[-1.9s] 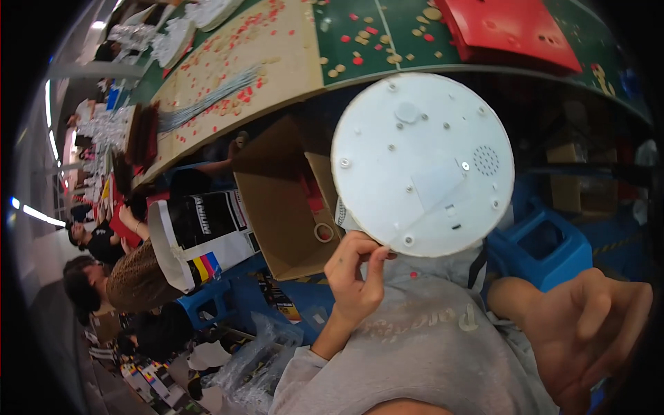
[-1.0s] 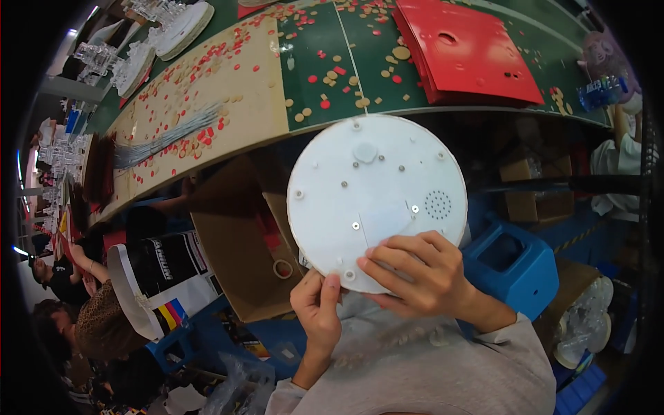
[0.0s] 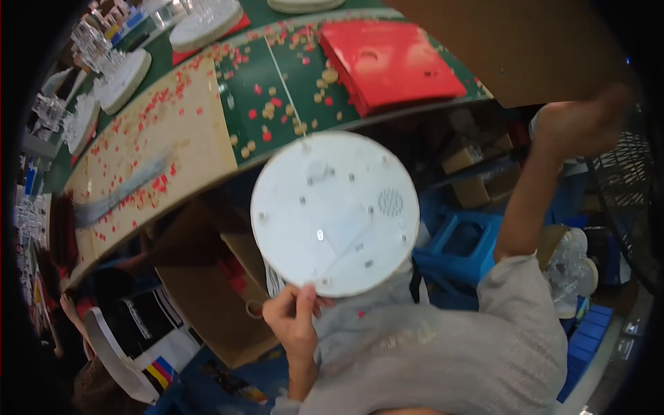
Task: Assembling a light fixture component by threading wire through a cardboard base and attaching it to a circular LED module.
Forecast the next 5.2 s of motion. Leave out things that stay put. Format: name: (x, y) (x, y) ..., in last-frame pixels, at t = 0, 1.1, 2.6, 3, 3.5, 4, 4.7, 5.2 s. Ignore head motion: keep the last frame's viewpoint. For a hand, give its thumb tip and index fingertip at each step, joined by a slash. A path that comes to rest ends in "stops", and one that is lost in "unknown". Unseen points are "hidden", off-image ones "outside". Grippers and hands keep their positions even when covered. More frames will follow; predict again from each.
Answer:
square brown cardboard sheet with punched holes: (514, 47) (340, 226) (328, 232) (331, 231) (331, 232) (329, 236) (329, 227) (332, 221)
left hand: (304, 285)/(315, 303) (279, 301)/(295, 295) (281, 270)/(238, 227) (291, 244)/(254, 198) (283, 222)/(255, 184) (278, 228)/(249, 189) (343, 296)/(299, 238) (359, 293)/(339, 243)
right hand: (576, 63)/(574, 53) (366, 158)/(358, 132) (362, 176)/(361, 130) (375, 205)/(362, 151) (370, 215)/(360, 153) (362, 208)/(347, 160) (390, 279)/(369, 219) (379, 276)/(363, 256)

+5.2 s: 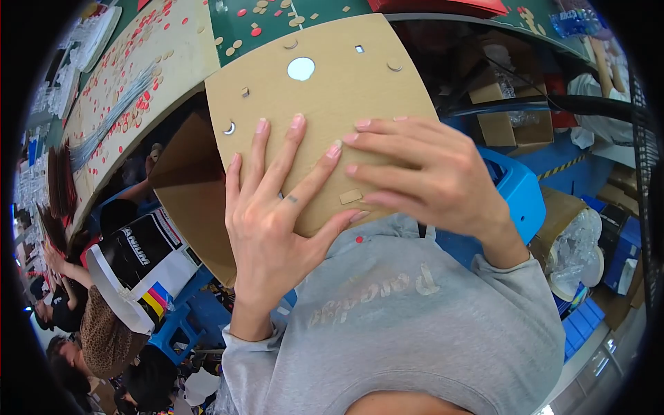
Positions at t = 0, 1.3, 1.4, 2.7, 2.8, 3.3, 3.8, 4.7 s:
square brown cardboard sheet with punched holes: (324, 122) (308, 128) (307, 128) (331, 148) (334, 149) (321, 138) (323, 137) (327, 135)
thin silver tie wire: hidden hidden hidden (617, 240) (610, 227) (517, 129) (447, 154) (517, 138)
left hand: (351, 215)/(330, 151) (347, 196)/(342, 157) (346, 196)/(341, 157) (341, 211)/(379, 163) (342, 212)/(383, 163) (329, 228)/(375, 170) (336, 234)/(368, 174) (331, 236)/(371, 183)
right hand: (377, 197)/(359, 169) (172, 55)/(175, 50) (173, 52)/(175, 48) unknown

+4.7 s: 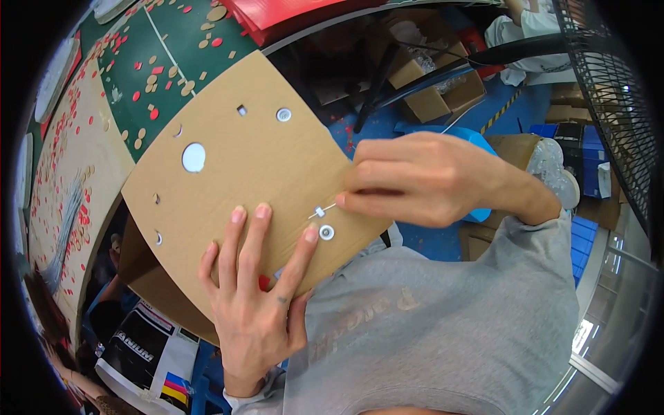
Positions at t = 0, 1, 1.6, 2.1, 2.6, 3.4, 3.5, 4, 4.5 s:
square brown cardboard sheet with punched holes: (254, 197) (258, 194) (257, 188) (249, 191) (246, 193) (248, 190) (251, 190) (250, 189) (242, 190)
thin silver tie wire: (450, 127) (431, 126) (375, 161) (305, 217) (283, 237) (282, 241) (283, 242) (285, 242) (345, 158)
left hand: (297, 291)/(312, 231) (295, 238)/(284, 241) (263, 265)/(244, 275) (280, 282)/(252, 280) (259, 276)/(254, 271) (264, 275)/(252, 268) (264, 276)/(254, 269) (263, 278)/(255, 271) (259, 273)/(245, 271)
right hand: (381, 203)/(349, 191) (353, 264)/(328, 213) (319, 257)/(283, 234) (304, 238)/(257, 248) (322, 253)/(261, 248) (321, 252)/(261, 248) (325, 252)/(265, 247) (331, 253)/(267, 245) (307, 250)/(253, 245)

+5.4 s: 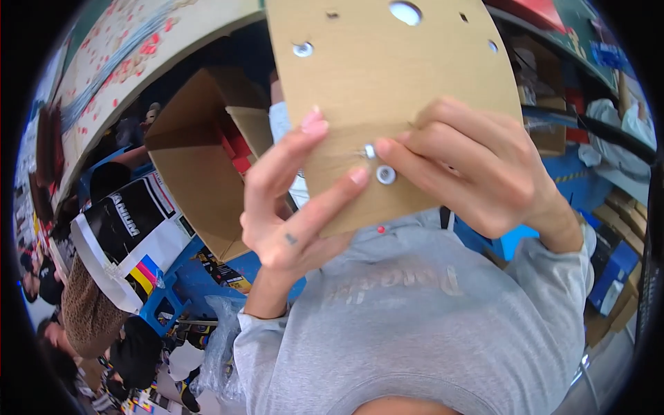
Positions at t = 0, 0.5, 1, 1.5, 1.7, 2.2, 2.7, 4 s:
square brown cardboard sheet with punched holes: (399, 88) (404, 78) (396, 84) (414, 97) (411, 105) (402, 121) (407, 115) (401, 117)
thin silver tie wire: (399, 140) (384, 143) (376, 142) (375, 138) (367, 138) (361, 133) (359, 99) (533, 153)
left hand: (372, 185)/(371, 167) (324, 223)/(299, 90) (363, 139)/(356, 136) (320, 142)/(329, 144) (327, 114)/(336, 124) (381, 86)/(347, 31) (447, 198)/(452, 163) (409, 186)/(438, 115)
right hand: (446, 186)/(397, 145) (441, 166)/(407, 132) (427, 179)/(407, 145) (461, 166)/(414, 127) (456, 169)/(407, 134) (431, 187)/(389, 158) (416, 218)/(416, 194) (536, 36)/(516, 16)

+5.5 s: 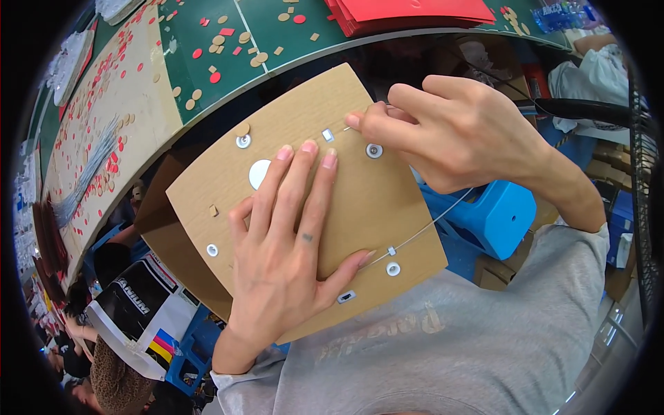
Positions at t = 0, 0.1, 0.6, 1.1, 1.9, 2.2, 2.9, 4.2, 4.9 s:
square brown cardboard sheet with punched holes: (311, 207) (311, 208) (313, 212) (314, 211) (316, 207) (313, 208) (311, 222) (305, 231) hidden
thin silver tie wire: (453, 205) (456, 203) (453, 214) (455, 207) (457, 204) (454, 207) (435, 235) (347, 292) (416, 255)
left hand: (355, 253)/(331, 157) (356, 254)/(330, 156) (362, 256)/(332, 156) (364, 254)/(333, 153) (365, 252)/(337, 149) (363, 255)/(338, 154) (351, 222)/(323, 139) (248, 211)/(189, 161) unknown
right hand: (391, 137)/(361, 116) (387, 137)/(363, 111) (392, 145)/(365, 121) (393, 142)/(357, 120) (404, 143)/(363, 118) (407, 150)/(360, 120) (411, 158)/(376, 131) (321, 164)/(276, 165) (341, 205)/(274, 187)

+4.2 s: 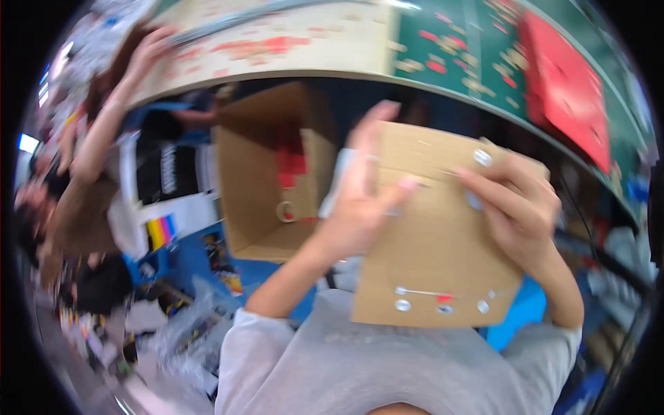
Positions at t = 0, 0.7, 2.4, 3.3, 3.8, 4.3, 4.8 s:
square brown cardboard sheet with punched holes: (444, 228) hidden (457, 235) (458, 236) (454, 231) stops
thin silver tie wire: (436, 294) (504, 293) (514, 290) stops
right hand: (480, 193)/(465, 170) (474, 229)/(451, 183) (459, 216)/(448, 175) (469, 221)/(453, 178) (465, 223)/(450, 173) (468, 225)/(452, 182) (457, 215)/(446, 177)

